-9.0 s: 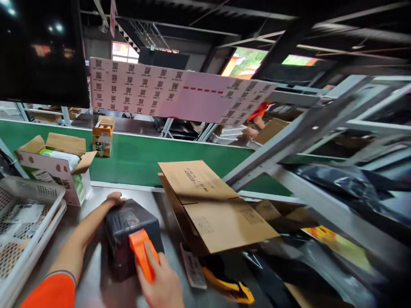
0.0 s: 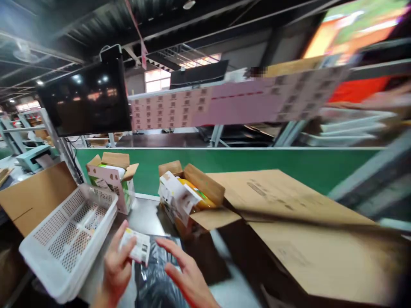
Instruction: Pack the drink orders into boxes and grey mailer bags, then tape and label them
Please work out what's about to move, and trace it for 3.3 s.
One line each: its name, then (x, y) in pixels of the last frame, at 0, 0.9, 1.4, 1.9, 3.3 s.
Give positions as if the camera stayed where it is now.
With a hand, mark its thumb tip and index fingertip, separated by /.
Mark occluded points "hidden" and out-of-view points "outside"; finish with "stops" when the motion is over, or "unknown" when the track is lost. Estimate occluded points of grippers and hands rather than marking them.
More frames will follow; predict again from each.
white shipping label: (136, 246) outside outside outside outside
left hand: (123, 252)/(135, 238) (169, 292)/(172, 296) outside/(164, 298) outside outside
right hand: (160, 262)/(155, 245) (176, 296)/(171, 300) unknown

